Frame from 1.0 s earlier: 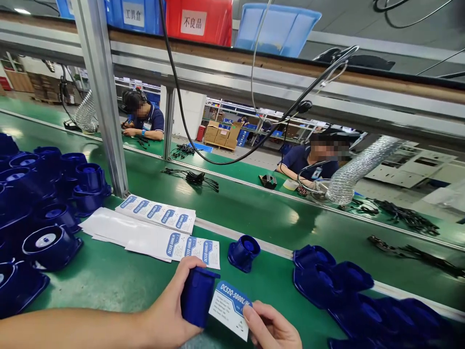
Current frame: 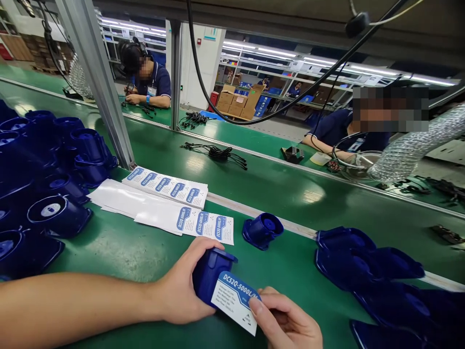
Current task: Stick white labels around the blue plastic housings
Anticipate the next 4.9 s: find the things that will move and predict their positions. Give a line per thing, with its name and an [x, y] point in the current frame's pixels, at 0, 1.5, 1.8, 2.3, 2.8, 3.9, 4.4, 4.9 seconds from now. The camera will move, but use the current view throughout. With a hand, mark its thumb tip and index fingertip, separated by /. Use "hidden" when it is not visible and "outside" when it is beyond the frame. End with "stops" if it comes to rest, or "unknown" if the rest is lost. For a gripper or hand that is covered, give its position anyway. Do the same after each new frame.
blue plastic housing: [213, 275] [212, 275] [212, 275] [212, 275] [211, 276] [211, 276] [214, 281] [221, 295]
left hand: [221, 306]/[225, 251] [220, 305]/[223, 252] [221, 305]/[223, 252] [222, 305]/[223, 252] [219, 307]/[223, 252] [218, 307]/[222, 252] [222, 311]/[225, 256] [220, 315]/[235, 273]
right hand: [250, 301]/[254, 306] [250, 299]/[252, 306] [249, 300]/[252, 305] [248, 298]/[251, 305] [247, 296]/[250, 303] [245, 293]/[249, 302] [254, 283]/[254, 256] [224, 290]/[231, 258]

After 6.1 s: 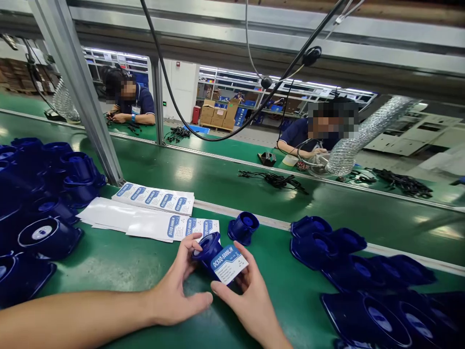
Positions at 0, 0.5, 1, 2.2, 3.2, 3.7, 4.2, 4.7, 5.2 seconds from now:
blue plastic housing: [219, 259] [215, 276] [215, 284] [213, 287] [211, 290] [213, 298] [213, 298] [211, 307] [209, 302]
white and blue label: [229, 264] [222, 279] [222, 289] [221, 296] [218, 303] [218, 306] [216, 303] [214, 316] [211, 308]
left hand: [210, 297]/[203, 251] [208, 292]/[214, 257] [210, 300]/[215, 268] [216, 305]/[212, 277] [218, 296]/[215, 273] [218, 284]/[221, 269] [210, 277]/[215, 269] [210, 282]/[217, 278] [203, 265]/[212, 262]
right hand: [214, 283]/[231, 245] [217, 294]/[221, 258] [215, 302]/[220, 266] [215, 308]/[220, 275] [222, 301]/[225, 292] [222, 288]/[224, 296] [203, 320]/[221, 296] [210, 300]/[224, 300] [204, 312]/[205, 273]

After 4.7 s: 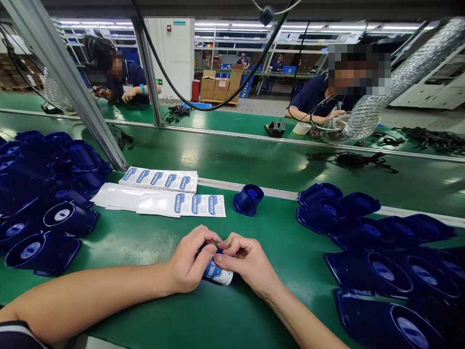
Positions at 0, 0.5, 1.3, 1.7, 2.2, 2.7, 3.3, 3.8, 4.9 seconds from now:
blue plastic housing: [216, 266] [214, 262] [214, 264] [216, 268] [217, 270] [219, 274] [222, 263] [216, 260] [215, 244]
white and blue label: [219, 272] [217, 266] [216, 268] [219, 273] [218, 274] [219, 283] [224, 270] [213, 268] [211, 257]
left hand: [213, 246]/[221, 242] [207, 233]/[216, 230] [203, 235]/[215, 231] [204, 249]/[218, 239] [205, 253]/[220, 242] [207, 257]/[224, 247] [208, 240]/[216, 232] [189, 205]/[205, 215] [201, 233]/[202, 215]
right hand: [215, 260]/[229, 260] [211, 270]/[209, 239] [207, 273]/[204, 241] [205, 276]/[203, 248] [207, 280]/[207, 253] [209, 266]/[214, 270] [233, 281]/[222, 238] [225, 244]/[215, 225] [223, 242]/[217, 225]

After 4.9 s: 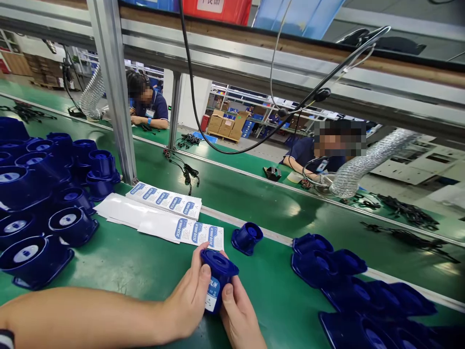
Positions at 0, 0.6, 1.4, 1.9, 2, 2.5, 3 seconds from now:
blue plastic housing: [217, 280] [222, 276] [220, 283] [228, 279] [230, 280] [227, 287] [224, 288]
white and blue label: [211, 294] [216, 281] [212, 289] [224, 281] [227, 285] [224, 295] [222, 295]
left hand: [206, 265]/[206, 245] [227, 303]/[213, 240] [225, 286]/[217, 246] [222, 321]/[216, 241] [225, 320]/[217, 241] [225, 312]/[221, 256] [227, 317]/[224, 260]
right hand: [226, 279]/[219, 259] [237, 271]/[231, 250] [230, 278]/[228, 262] [243, 270]/[233, 256] [246, 269]/[234, 254] [241, 278]/[230, 253] [236, 309]/[240, 249]

